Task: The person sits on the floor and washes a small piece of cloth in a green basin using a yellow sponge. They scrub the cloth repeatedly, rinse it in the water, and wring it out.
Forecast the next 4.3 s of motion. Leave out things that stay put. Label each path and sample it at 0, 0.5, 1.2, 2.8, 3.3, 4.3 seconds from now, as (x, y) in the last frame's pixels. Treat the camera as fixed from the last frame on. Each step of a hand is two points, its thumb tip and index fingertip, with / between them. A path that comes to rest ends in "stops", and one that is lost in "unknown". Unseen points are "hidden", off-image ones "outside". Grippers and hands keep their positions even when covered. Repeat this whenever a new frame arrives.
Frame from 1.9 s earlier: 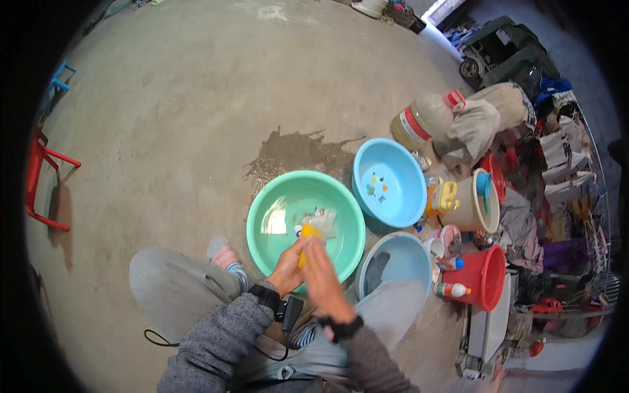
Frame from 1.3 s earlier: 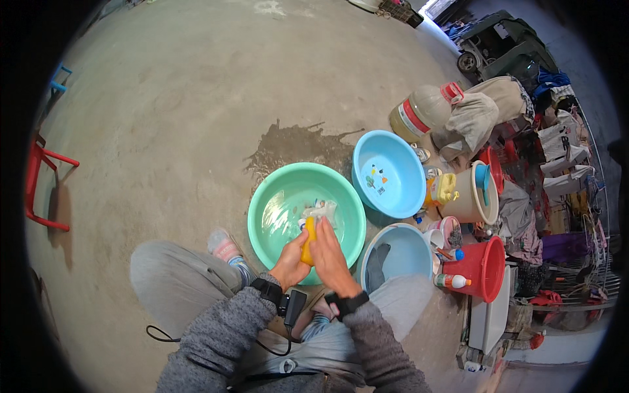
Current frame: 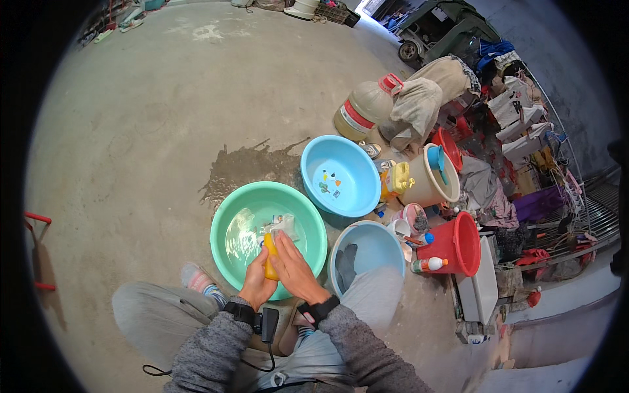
yellow soap bar: (270, 255) (270, 254) (271, 241) (276, 257) stops

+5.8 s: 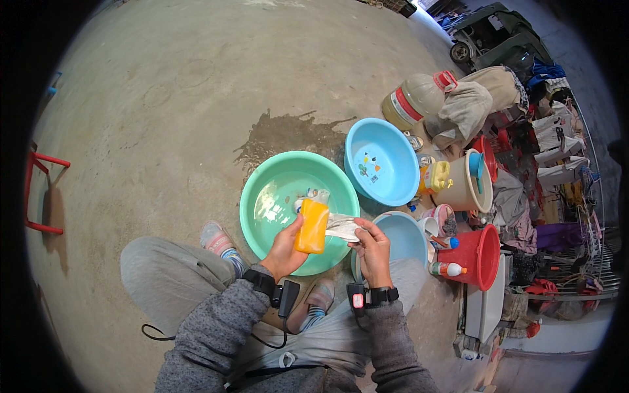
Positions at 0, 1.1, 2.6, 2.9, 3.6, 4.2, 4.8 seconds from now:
small white sock: (341, 227) (319, 227) (340, 224) (323, 227) (311, 246) (307, 236) (314, 240)
left hand: (299, 214)/(318, 211) (305, 218)/(324, 215) (305, 218)/(322, 216) (300, 223)/(317, 221) (300, 228)/(317, 225) (296, 222)/(314, 219) (300, 224)/(317, 223)
right hand: (354, 230)/(352, 220) (321, 234)/(328, 210) (346, 226)/(350, 219) (325, 236)/(326, 228) (312, 248)/(315, 239) (311, 233)/(310, 224) (319, 249)/(319, 238)

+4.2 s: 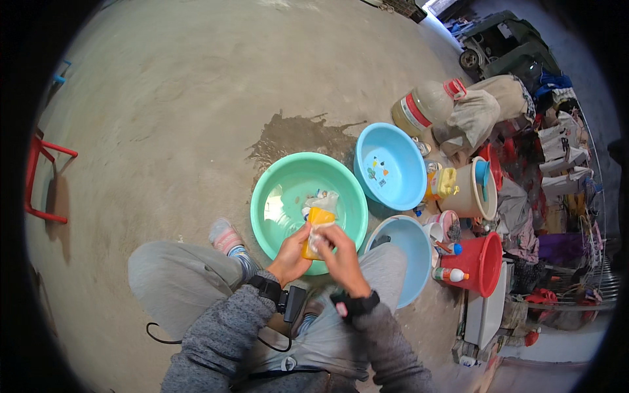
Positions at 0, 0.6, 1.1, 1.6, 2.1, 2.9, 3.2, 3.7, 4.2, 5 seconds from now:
small white sock: (318, 236) (324, 241) (323, 229) (335, 227) (339, 229) (336, 226) (334, 228) (329, 228) (313, 227) (312, 240)
left hand: (307, 222)/(324, 220) (311, 224)/(328, 224) (306, 225)/(323, 223) (311, 224)/(328, 223) (312, 224)/(329, 224) (311, 220)/(329, 219) (310, 218)/(329, 217) (312, 219)/(331, 217) (297, 211)/(329, 214) (311, 217)/(331, 218)
right hand: (322, 233)/(322, 224) (329, 250)/(330, 239) (326, 232)/(327, 224) (332, 231)/(334, 223) (332, 236)/(335, 227) (331, 233)/(332, 224) (331, 232)/(331, 223) (332, 234)/(332, 226) (318, 230)/(316, 221) (318, 245)/(312, 236)

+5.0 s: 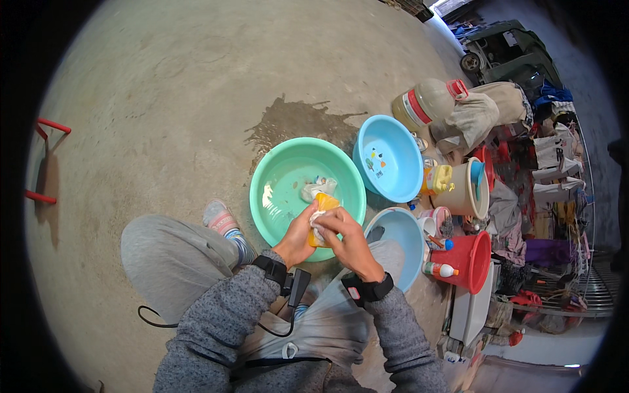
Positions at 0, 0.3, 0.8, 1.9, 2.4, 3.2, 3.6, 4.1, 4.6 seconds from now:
yellow soap bar: (322, 216) (322, 220) (325, 224) (309, 211) (338, 234) (351, 228) (384, 231) (377, 227) (358, 228)
small white sock: (316, 225) (332, 228) (343, 214) (317, 217) (327, 218) (323, 216) (303, 193) stops
left hand: (314, 202)/(334, 204) (314, 201)/(333, 201) (316, 204)/(335, 205) (305, 206)/(310, 203) (319, 206)/(325, 207) (327, 215)/(327, 206) (305, 191)/(303, 180) stops
right hand: (322, 230)/(316, 221) (336, 242)/(332, 234) (340, 219)/(339, 209) (305, 231)/(318, 211) (354, 235)/(337, 224) (369, 228)/(349, 216) (396, 231)/(383, 222) (386, 222)/(379, 220) (356, 239)/(364, 217)

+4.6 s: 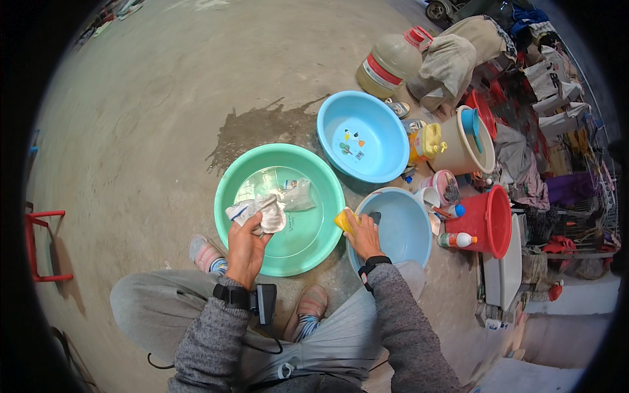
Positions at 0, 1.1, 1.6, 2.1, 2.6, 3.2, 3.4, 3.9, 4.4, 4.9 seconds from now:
small white sock: (258, 214) (295, 221) (286, 218) (288, 215) (267, 211) (273, 211) (271, 216) (276, 218) (285, 211) (266, 212)
left hand: (258, 213)/(257, 201) (257, 208)/(278, 202) (227, 211)/(267, 187) (255, 201)/(280, 187) (265, 206)/(288, 194) (265, 201)/(293, 191) (263, 199)/(290, 189) (269, 202)/(295, 195) (279, 207)/(296, 194) (271, 204)/(296, 194)
right hand: (346, 235)/(348, 209) (334, 206)/(315, 199) (337, 193)/(308, 187) (321, 196)/(303, 191) (284, 212)/(281, 192) (281, 213)/(276, 192) (280, 214)/(276, 193) (280, 202)/(277, 186) (285, 199)/(281, 185) (280, 209)/(275, 192)

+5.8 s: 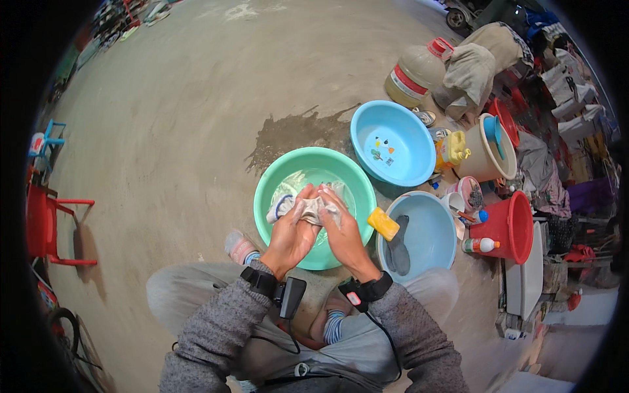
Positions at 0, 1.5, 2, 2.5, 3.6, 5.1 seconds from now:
small white sock: (305, 209) (302, 209) (314, 217) (321, 211) (305, 207) (315, 213)
left hand: (300, 199)/(318, 188) (308, 200)/(332, 195) (313, 201)/(335, 194) (317, 205)/(335, 200) (313, 204)/(331, 193) (317, 205)/(339, 198)
right hand: (319, 212)/(319, 194) (312, 213)/(314, 193) (318, 208)/(320, 187) (331, 202)/(332, 184) (319, 211)/(316, 193) (322, 205)/(325, 184)

